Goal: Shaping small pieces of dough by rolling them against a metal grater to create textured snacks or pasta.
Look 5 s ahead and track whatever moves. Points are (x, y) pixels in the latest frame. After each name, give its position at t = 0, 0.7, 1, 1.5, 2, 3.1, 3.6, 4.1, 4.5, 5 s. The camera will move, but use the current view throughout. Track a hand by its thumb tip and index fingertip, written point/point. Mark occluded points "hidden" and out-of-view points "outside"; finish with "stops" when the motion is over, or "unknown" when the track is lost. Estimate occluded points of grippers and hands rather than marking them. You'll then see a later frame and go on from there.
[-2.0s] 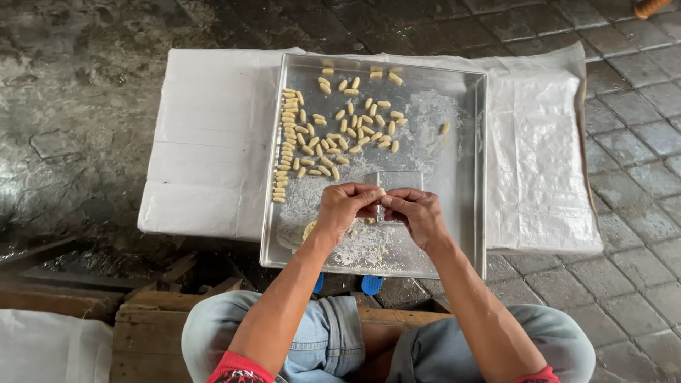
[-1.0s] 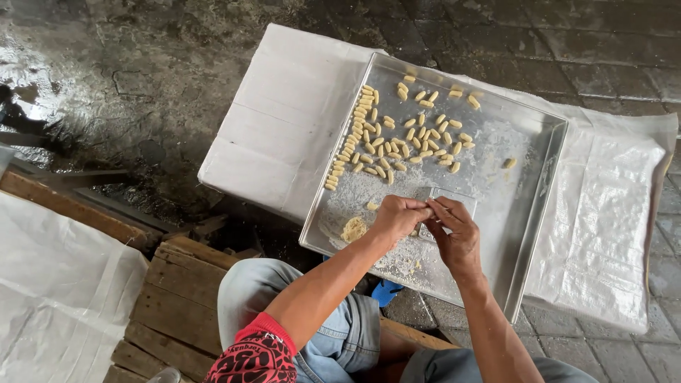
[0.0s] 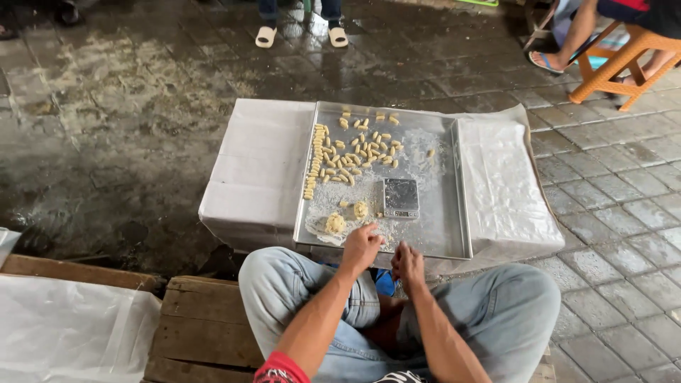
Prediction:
small pinched piece of dough: hidden hidden hidden hidden (454, 215) (441, 215) stops
left hand: (383, 238)/(379, 229) (376, 263)/(376, 251) (373, 260)/(377, 244) (380, 260)/(381, 248) (381, 257)/(380, 251) (381, 257)/(384, 251) (383, 261)/(383, 239) (377, 260)/(376, 256) stops
right hand: (405, 241)/(396, 259) (392, 251)/(387, 260) (398, 251)/(393, 253) (421, 228)/(421, 231) (454, 211)/(454, 211) (446, 215)/(446, 209) (437, 217)/(440, 213) stops

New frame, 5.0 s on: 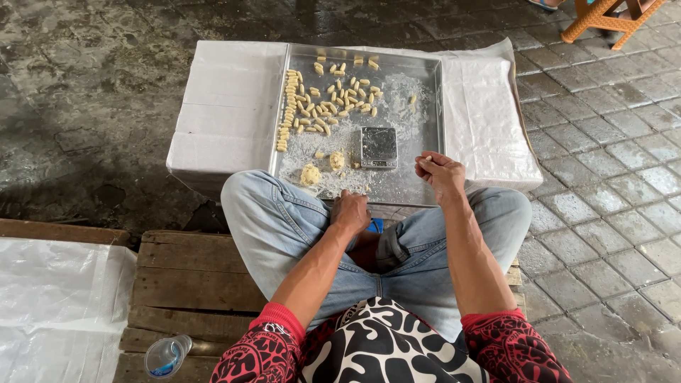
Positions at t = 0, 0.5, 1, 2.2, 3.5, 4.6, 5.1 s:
small pinched piece of dough: (428, 159) (410, 173) hidden hidden (379, 175) (371, 173) (382, 165)
crumbly lump of yellow dough: (337, 161) (337, 161) hidden (366, 174) (352, 167) (342, 166) (342, 166)
left hand: (366, 211)/(364, 210) (365, 209)/(363, 208) (343, 165)/(333, 146) (380, 180)/(375, 168) (348, 178)/(350, 175) (370, 179)/(368, 170) (347, 168)/(351, 167)
right hand: (420, 159)/(424, 154) (409, 178)/(407, 172) (401, 155)/(404, 152) (370, 176)/(375, 172) (380, 176)/(379, 172) (374, 172)/(376, 170) (381, 167)/(384, 165)

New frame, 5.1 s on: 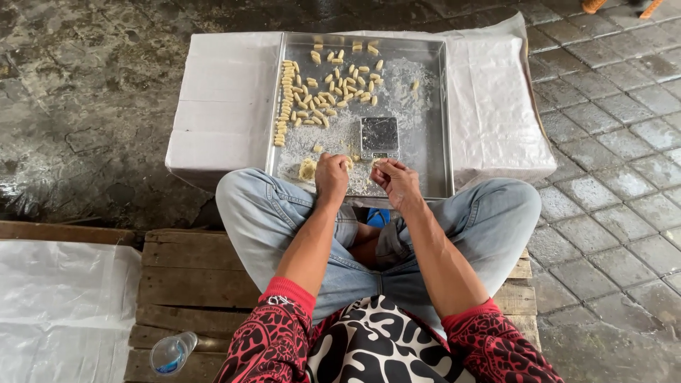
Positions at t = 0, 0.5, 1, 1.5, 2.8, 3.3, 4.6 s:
small pinched piece of dough: (379, 162) (372, 171) (366, 175) hidden (364, 179) (362, 176) hidden
left hand: (344, 165)/(348, 163) (368, 183)/(372, 166) (363, 176)/(362, 173) (339, 187)/(349, 176) (357, 180)/(356, 173) (358, 174)/(358, 169) (356, 171)/(355, 175)
right hand: (377, 163)/(381, 161) (375, 169)/(379, 168) (369, 176)/(367, 172) (349, 181)/(345, 184) (366, 181)/(369, 180) (365, 173)/(366, 176) (361, 179)/(358, 175)

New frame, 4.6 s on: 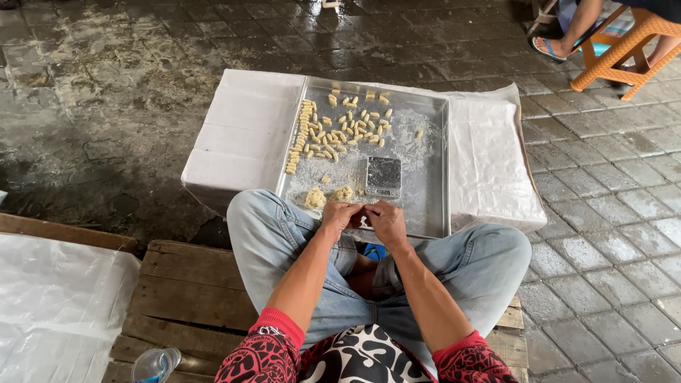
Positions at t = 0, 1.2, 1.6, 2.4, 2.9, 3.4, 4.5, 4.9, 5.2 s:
left hand: (361, 203)/(359, 207) (369, 199)/(368, 195) (367, 204)/(363, 198) (368, 210)/(365, 206) (363, 208)/(362, 209) (368, 209)/(366, 211) (378, 212)/(378, 201) (375, 206)/(370, 184) (322, 178)/(325, 169)
right hand: (366, 210)/(363, 206) (374, 199)/(374, 202) (371, 202)/(373, 202) (375, 206)/(378, 210) (360, 213)/(371, 209) (371, 212)/(371, 207) (379, 203)/(374, 206) (398, 193)/(397, 199) (449, 177)/(445, 181)

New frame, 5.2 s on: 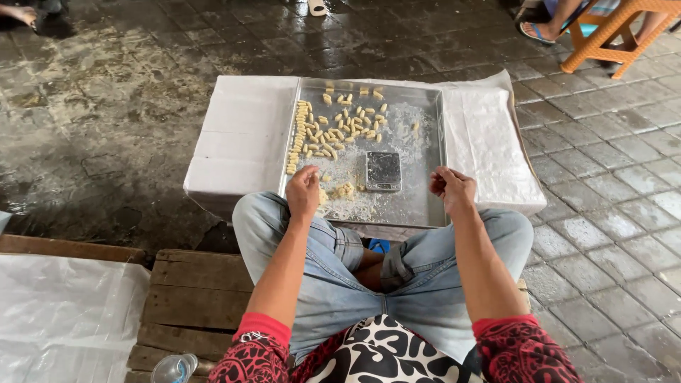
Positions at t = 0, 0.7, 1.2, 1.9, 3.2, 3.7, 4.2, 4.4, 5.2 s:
small pinched piece of dough: hidden hidden hidden hidden (414, 179) hidden hidden hidden (369, 194)
crumbly lump of yellow dough: (344, 191) (344, 191) (344, 191) (344, 191) (342, 188) (350, 191) (365, 194) stops
left hand: (316, 175)/(318, 166) (327, 180)/(329, 174) (329, 181)/(331, 177) (330, 184)/(333, 179) (341, 192)/(340, 178) (350, 196)/(351, 184) (370, 199)/(370, 186) (369, 199)/(368, 188) (357, 196)/(360, 193)
right hand: (441, 166)/(438, 171) (430, 166)/(428, 167) (430, 163)/(430, 168) (435, 165)/(435, 166) (418, 175)/(418, 173) (409, 168)/(420, 158) (369, 193)/(371, 188) stops

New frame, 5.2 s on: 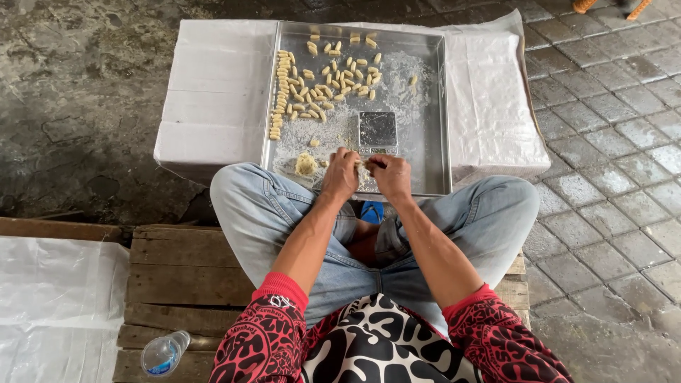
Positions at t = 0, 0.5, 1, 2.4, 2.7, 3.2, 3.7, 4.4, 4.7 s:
left hand: (355, 165)/(359, 163) (363, 164)/(366, 156) (335, 158)/(339, 162) (369, 171)/(370, 164) (373, 182)/(374, 166) (361, 168)/(362, 167) (367, 167)/(362, 168) (367, 175)/(365, 164) (359, 171)/(357, 165)

